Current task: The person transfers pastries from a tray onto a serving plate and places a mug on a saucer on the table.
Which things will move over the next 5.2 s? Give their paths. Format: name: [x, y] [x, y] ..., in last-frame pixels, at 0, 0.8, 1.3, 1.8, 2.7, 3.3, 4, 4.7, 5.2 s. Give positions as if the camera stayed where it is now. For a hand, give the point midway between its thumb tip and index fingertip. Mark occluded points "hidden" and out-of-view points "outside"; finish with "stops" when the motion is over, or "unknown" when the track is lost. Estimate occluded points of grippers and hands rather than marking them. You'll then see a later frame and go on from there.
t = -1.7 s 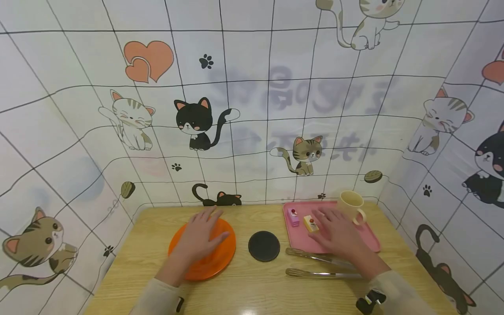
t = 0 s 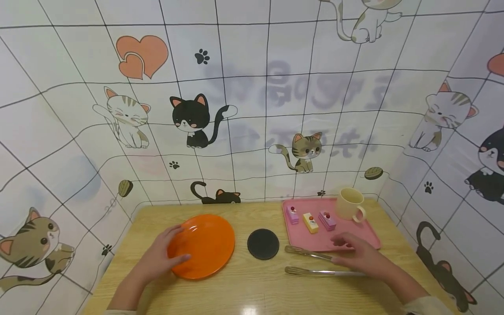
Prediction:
metal tongs: [326, 264] [326, 264] [326, 264] [327, 264] [326, 265] [324, 263] [323, 247] [326, 237] [323, 234]
left hand: [190, 243] [184, 248] [183, 253] stops
right hand: [335, 249] [345, 259] [347, 264] [346, 266] [346, 270] [345, 269] [342, 259] [343, 250] [340, 252]

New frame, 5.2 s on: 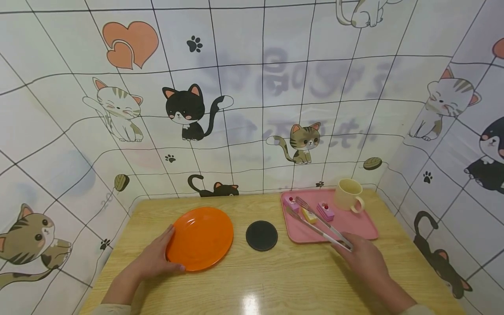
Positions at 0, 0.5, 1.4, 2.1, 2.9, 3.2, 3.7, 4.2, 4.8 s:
metal tongs: [321, 226] [318, 225] [314, 224] [315, 223] [311, 222] [307, 223] [298, 225] [290, 224] [277, 222]
pink cake slice with red topping: [292, 204] [292, 204] [292, 204] [291, 205] [280, 201] [275, 203] [264, 209] [257, 208] [245, 210]
right hand: [338, 244] [337, 245] [332, 246] [335, 244] [333, 241] [330, 241] [322, 241] [314, 238] [301, 237]

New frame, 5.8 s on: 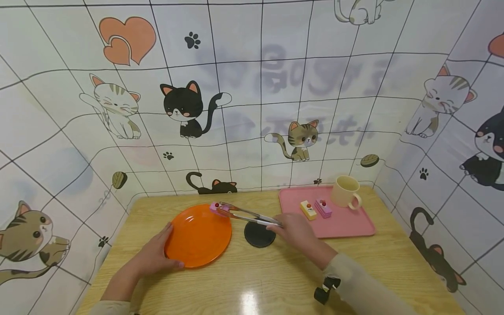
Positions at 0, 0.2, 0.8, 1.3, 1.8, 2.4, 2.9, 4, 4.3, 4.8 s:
metal tongs: [250, 216] [245, 217] [237, 217] [230, 219] [227, 219] [227, 219] [228, 218] [240, 216] [247, 216] [265, 214]
pink cake slice with red topping: [219, 208] [215, 210] [206, 212] [200, 215] stops
right hand: [275, 229] [272, 230] [261, 228] [254, 230] [250, 230] [249, 229] [250, 229] [261, 228] [269, 228] [287, 230]

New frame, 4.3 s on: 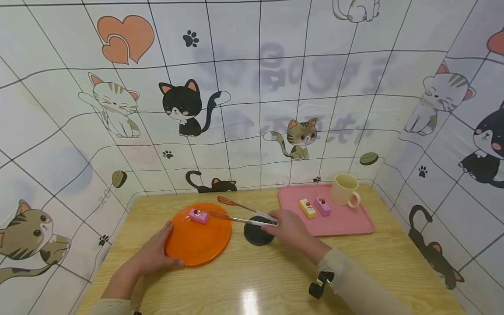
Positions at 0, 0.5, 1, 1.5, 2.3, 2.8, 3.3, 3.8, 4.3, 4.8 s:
metal tongs: [247, 214] [264, 213] [282, 214] [303, 214] [323, 215] [328, 219] stops
right hand: [268, 226] [286, 228] [302, 228] [323, 230] [343, 236] stops

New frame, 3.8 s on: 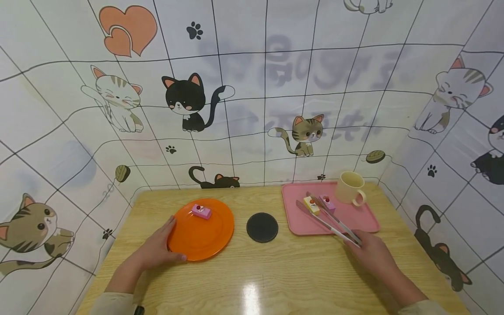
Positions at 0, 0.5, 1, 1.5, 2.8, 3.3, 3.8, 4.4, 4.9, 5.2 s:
metal tongs: [332, 220] [331, 221] [331, 221] [330, 218] [301, 216] [286, 217] [271, 219] [253, 225] [241, 229] [233, 229]
yellow cake slice with red topping: [311, 205] [311, 205] [312, 205] [311, 201] [280, 202] [265, 204] [249, 208] [229, 217] [218, 222] [211, 223]
right hand: [350, 239] [349, 239] [350, 238] [349, 236] [322, 232] [308, 231] [294, 235] [277, 238] [265, 239] [258, 240]

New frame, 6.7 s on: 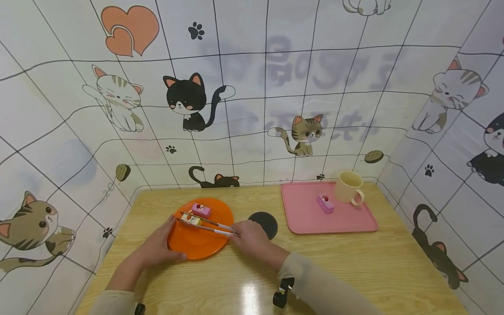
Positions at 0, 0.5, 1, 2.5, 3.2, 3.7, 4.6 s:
metal tongs: [209, 225] [211, 225] [212, 225] [228, 226] [269, 226] [296, 223] [327, 216]
right hand: [233, 238] [234, 238] [234, 238] [253, 241] [290, 240] [314, 238] [344, 234]

